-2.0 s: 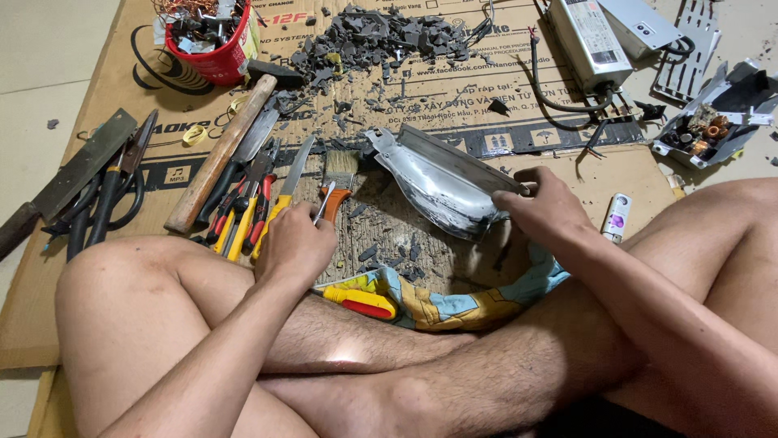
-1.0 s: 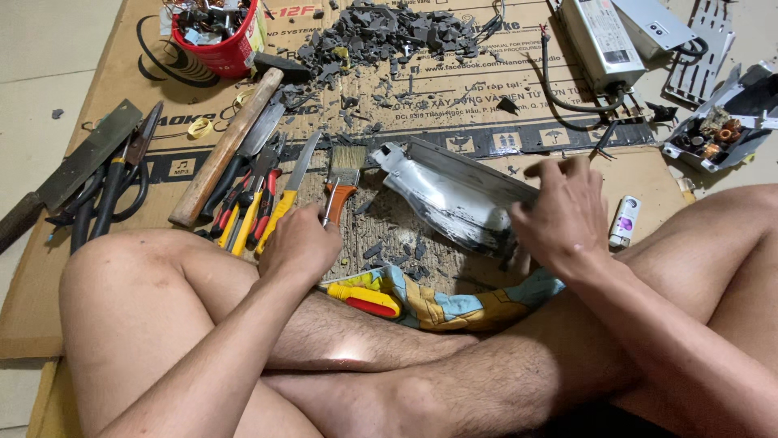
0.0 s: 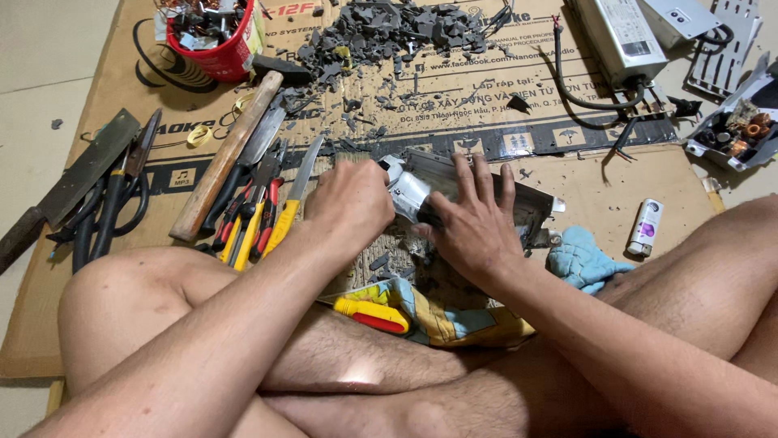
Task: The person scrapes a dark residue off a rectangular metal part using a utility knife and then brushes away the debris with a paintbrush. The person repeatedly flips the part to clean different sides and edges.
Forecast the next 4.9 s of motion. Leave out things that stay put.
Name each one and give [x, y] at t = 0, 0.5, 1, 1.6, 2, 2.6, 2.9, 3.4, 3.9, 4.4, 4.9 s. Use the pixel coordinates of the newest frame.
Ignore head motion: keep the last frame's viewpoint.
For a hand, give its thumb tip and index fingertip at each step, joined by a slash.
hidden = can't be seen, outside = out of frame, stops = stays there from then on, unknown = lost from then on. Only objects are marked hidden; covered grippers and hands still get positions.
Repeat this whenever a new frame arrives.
bent rectangular metal casing: [447, 189] [450, 187] [454, 183] [459, 180] stops
left hand: [375, 204]/[378, 211] [393, 201]/[391, 206] [390, 193]/[390, 200] [388, 171]/[387, 178] [393, 167]/[409, 176] [396, 176]/[409, 185] [397, 175]/[407, 181] [402, 172]/[401, 172] [395, 168]/[410, 172] [399, 171]/[408, 177] [399, 178]/[398, 185]
right hand: [412, 227]/[435, 207] [413, 227]/[432, 207] [415, 216]/[431, 202] [417, 202]/[429, 199] stops

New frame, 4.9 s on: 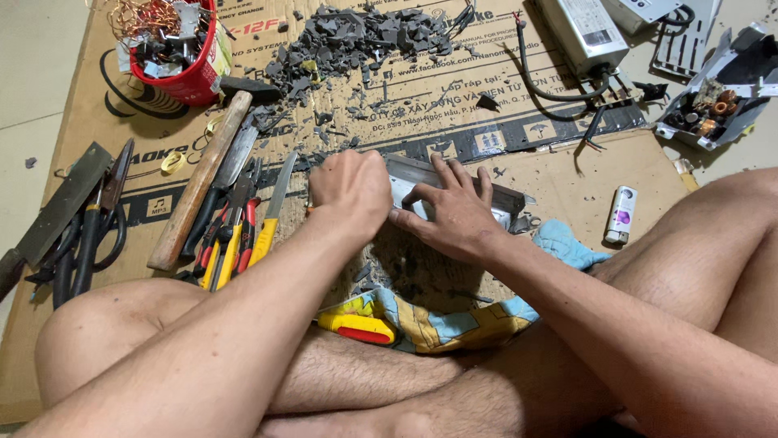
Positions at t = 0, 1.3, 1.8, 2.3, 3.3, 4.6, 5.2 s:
left hand: [373, 187]/[374, 193] [364, 177]/[369, 191] [367, 192]/[364, 195] [365, 189]/[366, 188] [381, 191]/[372, 195] [368, 192]/[366, 198] [377, 215]/[375, 219]
right hand: [388, 209]/[404, 203] [388, 207]/[403, 203] [388, 214]/[404, 206] [389, 208]/[403, 203] [387, 228]/[406, 211] [385, 224]/[405, 210] [379, 225]/[402, 212]

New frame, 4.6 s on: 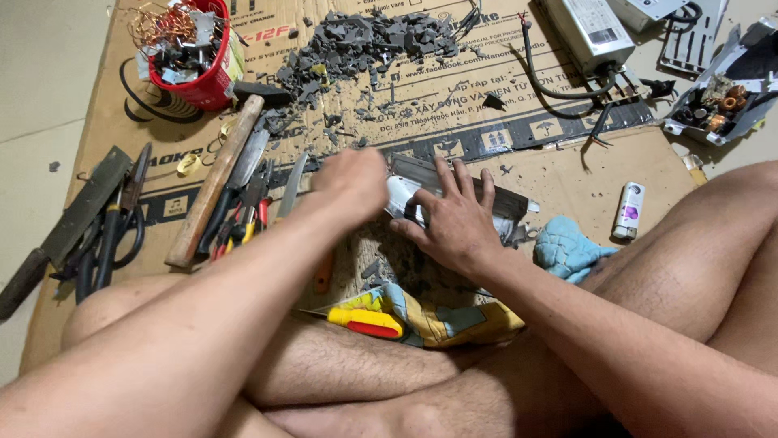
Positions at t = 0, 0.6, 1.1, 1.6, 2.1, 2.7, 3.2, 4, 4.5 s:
bent rectangular metal casing: [435, 185] [436, 183] [428, 211] [444, 246] [439, 241] [431, 201] [441, 211] [446, 215] [443, 207]
small amber-handled screwdriver: hidden hidden [343, 222] [383, 276] [381, 279] [344, 296] [327, 301] [288, 267] [270, 251]
left hand: [376, 191]/[375, 196] [385, 213]/[383, 217] [342, 226]/[354, 211] [393, 266]/[410, 265] [391, 277]/[392, 276] [377, 274]/[379, 263] [347, 270]/[349, 264] [349, 313]/[350, 295] [279, 256]/[287, 233]
right hand: [393, 222]/[412, 209] [387, 223]/[410, 210] [418, 222]/[449, 165] [443, 252]/[479, 228] [432, 262]/[477, 227] [422, 234]/[429, 195] [428, 266]/[403, 244] [379, 274]/[387, 236] [382, 253]/[408, 221]

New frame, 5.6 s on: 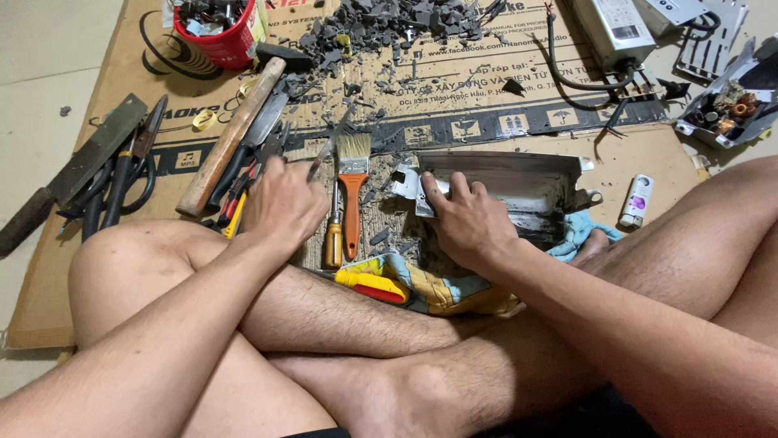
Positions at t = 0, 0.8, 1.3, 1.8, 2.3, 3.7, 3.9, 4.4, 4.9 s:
yellow-handled utility knife: [316, 165] [269, 202] [266, 203] [273, 200] [280, 212] [277, 233] [279, 233] [279, 232] [281, 243]
left hand: [311, 196]/[309, 187] [365, 181]/[352, 190] [356, 189]/[345, 205] [359, 192]/[365, 202] [355, 206]/[373, 205] [349, 206]/[374, 208] [352, 206]/[375, 209] [350, 211]/[383, 206] [348, 212]/[382, 204]
right hand: [432, 220]/[431, 180] [403, 221]/[427, 177] [405, 227]/[426, 180] stops

